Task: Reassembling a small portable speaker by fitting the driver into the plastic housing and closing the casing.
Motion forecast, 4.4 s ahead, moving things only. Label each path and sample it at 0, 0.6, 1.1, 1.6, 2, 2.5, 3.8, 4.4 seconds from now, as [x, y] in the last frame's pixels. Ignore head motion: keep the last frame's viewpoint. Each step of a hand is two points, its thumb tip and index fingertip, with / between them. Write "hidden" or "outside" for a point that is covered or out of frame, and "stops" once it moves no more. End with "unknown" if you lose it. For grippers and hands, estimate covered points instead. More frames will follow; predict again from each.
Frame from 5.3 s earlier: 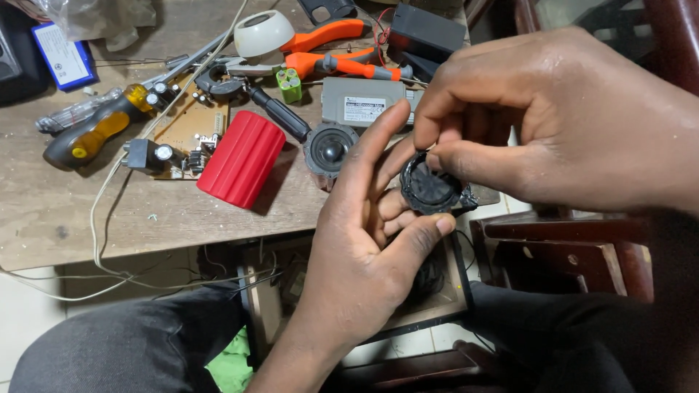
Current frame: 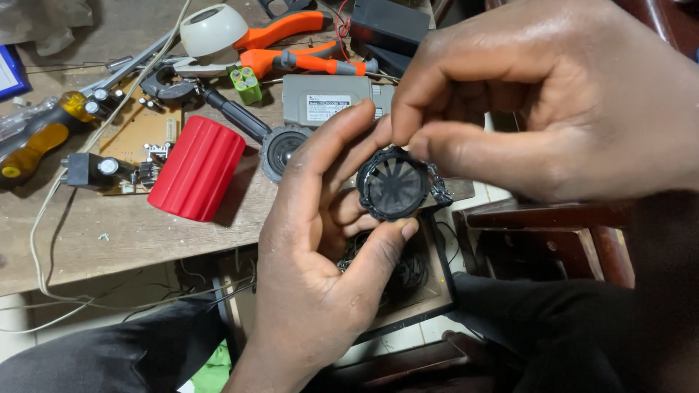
round black speaker grille cap: [392, 184] [394, 187] [376, 188] [353, 181] [336, 175] [336, 175] hidden hidden
thin black plastic ring: [392, 182] [394, 184] [379, 184] [331, 139] [312, 105] [291, 143] [299, 165] [298, 167]
red speaker body with grey-rimmed driver: [287, 156] [287, 156] [287, 156] [287, 156] [287, 156] [293, 172] [311, 168] [305, 171]
left hand: [412, 225]/[364, 110] [413, 228]/[367, 115] [396, 222]/[354, 127] [372, 218]/[369, 167] [381, 210]/[385, 185] [315, 166]/[248, 90] [345, 182]/[283, 128] [317, 197]/[272, 128]

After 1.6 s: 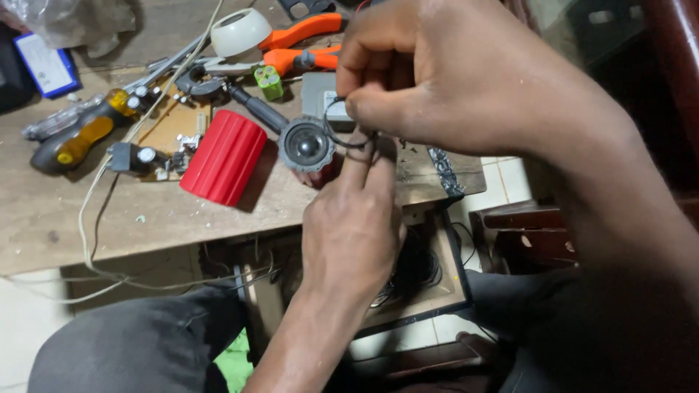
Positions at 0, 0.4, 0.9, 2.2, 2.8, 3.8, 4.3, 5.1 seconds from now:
round black speaker grille cap: [370, 162] [354, 156] [354, 156] hidden hidden hidden hidden hidden
thin black plastic ring: [349, 123] [333, 94] [313, 129] [320, 149] stops
red speaker body with grey-rimmed driver: [308, 151] [308, 151] [314, 158] [330, 155] stops
left hand: [387, 205]/[385, 156] [394, 188]/[399, 164] [335, 150]/[277, 78] [362, 165]/[306, 114] [336, 177]/[297, 113] [348, 172]/[281, 99] [346, 170]/[287, 103] [341, 171]/[294, 109]
right hand: [375, 104]/[358, 109] [342, 75]/[337, 78] [323, 102]/[317, 103] [337, 121]/[337, 132] [343, 124]/[324, 119] [321, 152]/[309, 133] [327, 124]/[324, 130] [324, 122]/[316, 125]

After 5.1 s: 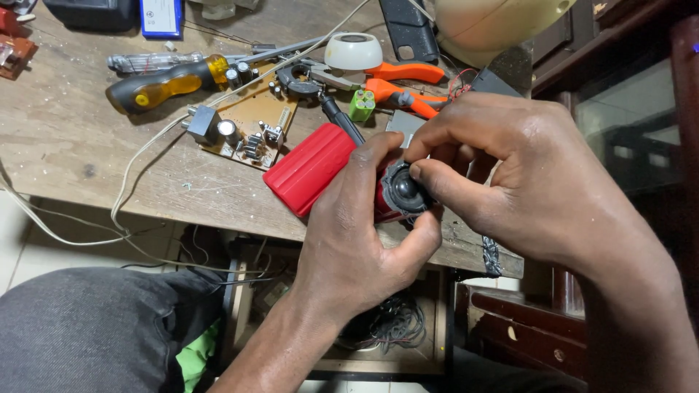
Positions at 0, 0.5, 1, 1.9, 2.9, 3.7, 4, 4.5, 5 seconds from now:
round black speaker grille cap: hidden hidden hidden [441, 196] [452, 166] [415, 187] [413, 184] [408, 186] [440, 164]
red speaker body with grey-rimmed driver: [399, 192] [401, 192] [403, 191] [405, 188] [412, 198] [389, 198] [388, 200] [399, 201] [407, 190]
left hand: [421, 214]/[403, 141] [429, 214]/[401, 142] [438, 210]/[410, 154] [413, 191]/[405, 141] [449, 209]/[439, 129] [434, 217]/[395, 112] [415, 227]/[397, 114] [427, 227]/[399, 123] [440, 216]/[413, 136]
right hand: [425, 163]/[417, 162] [428, 166]/[424, 163] [454, 187]/[443, 179] [453, 207]/[472, 208] [467, 204]/[450, 135] [412, 221]/[400, 155] [410, 220]/[402, 155] [411, 220]/[407, 150] [443, 202]/[434, 128]

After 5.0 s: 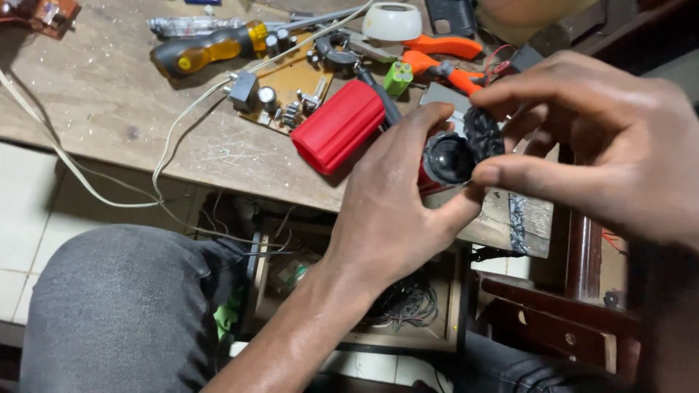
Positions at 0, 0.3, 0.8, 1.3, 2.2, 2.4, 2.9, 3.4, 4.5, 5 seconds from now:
round black speaker grille cap: [484, 134] [535, 113] [504, 173] [497, 184] stops
thin black plastic ring: [449, 157] [449, 161] [451, 154] [446, 127] hidden hidden [166, 107] [179, 107] [188, 111] [188, 111]
red speaker body with grey-rimmed driver: [442, 164] [443, 167] [441, 161] [428, 167] [497, 105] [500, 107] [523, 105] [504, 114] [468, 155] [460, 159]
left hand: [475, 190]/[450, 110] [488, 176]/[466, 127] [463, 159]/[464, 121] [430, 110]/[438, 78] [248, 46]/[241, 41] [176, 54]/[166, 50] [146, 81]/[144, 77] [154, 91]/[147, 71] [462, 194]/[449, 126] [450, 200]/[442, 130]
right hand: [479, 175]/[475, 101] [512, 154]/[512, 100] [467, 201]/[486, 159] [455, 204]/[476, 169] [498, 143]/[520, 63] [513, 117]/[514, 65] [579, 50]/[515, 103] [548, 67]/[496, 114] [471, 192]/[471, 112] [471, 189]/[472, 116]

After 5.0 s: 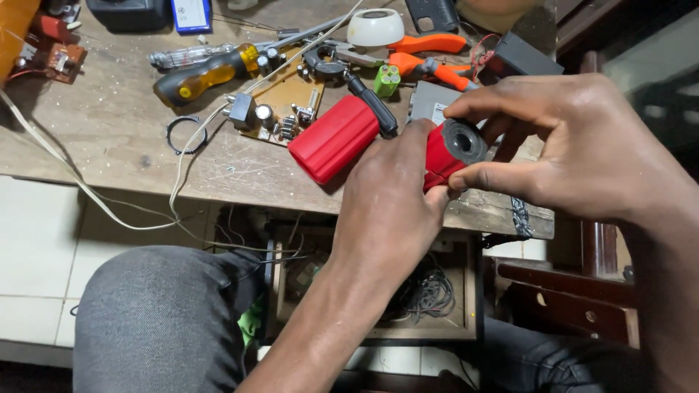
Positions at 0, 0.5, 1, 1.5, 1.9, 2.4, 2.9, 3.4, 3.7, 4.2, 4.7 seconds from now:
red speaker body with grey-rimmed driver: [448, 153] [451, 145] [454, 150] [462, 159] [463, 159] [450, 150] [450, 155] [453, 162] [452, 162] [452, 156] [447, 161]
left hand: [444, 192]/[428, 126] [451, 191]/[427, 123] [474, 197]/[434, 137] [465, 205]/[430, 145] [466, 200]/[438, 142] [462, 185]/[438, 158] [461, 190]/[439, 147] [464, 210]/[457, 102] [465, 209]/[451, 108] [448, 205]/[459, 108] [444, 198]/[436, 139]
right hand: [461, 181]/[454, 111] [462, 177]/[450, 107] [479, 174]/[460, 114] [482, 188]/[458, 124] [484, 184]/[458, 118] [466, 126]/[453, 112] [452, 113]/[451, 129] [448, 129]/[467, 128] [448, 135]/[474, 131] [471, 169]/[487, 136] [452, 198]/[482, 159]

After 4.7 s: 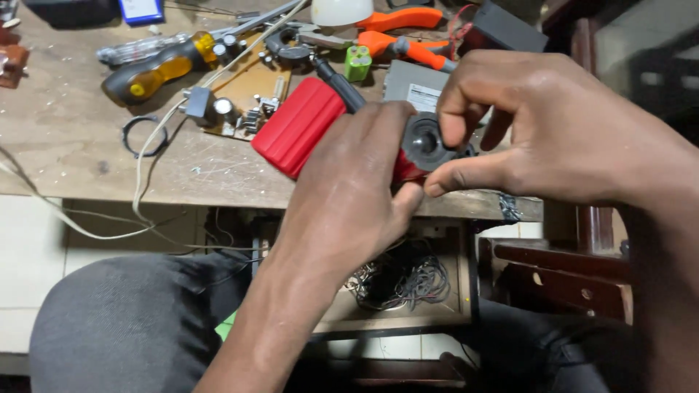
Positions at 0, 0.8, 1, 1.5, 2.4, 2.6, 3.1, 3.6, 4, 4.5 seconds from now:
round black speaker grille cap: [459, 161] [459, 161] [459, 161] [454, 157] [479, 148] [469, 157] [466, 156] [479, 161] stops
red speaker body with grey-rimmed driver: [423, 147] [420, 120] [398, 107] [383, 103] [408, 143] [408, 144] [408, 145] [425, 140] [445, 137] [423, 118]
left hand: [423, 187]/[410, 124] [449, 139]/[417, 62] [376, 78]/[413, 74] [415, 105]/[374, 55] [419, 176]/[407, 114] [419, 177]/[404, 125] [409, 184]/[400, 118] [443, 176]/[409, 111] [460, 142]/[437, 90] [405, 94]/[429, 57]
right hand: [430, 187]/[459, 143] [457, 107]/[446, 90] [451, 140]/[432, 68] [461, 152]/[482, 154] [493, 137]/[481, 147] [475, 146]/[484, 153] [478, 132]/[481, 149] [454, 158]/[433, 80] [476, 137]/[445, 75] [458, 120]/[432, 51]

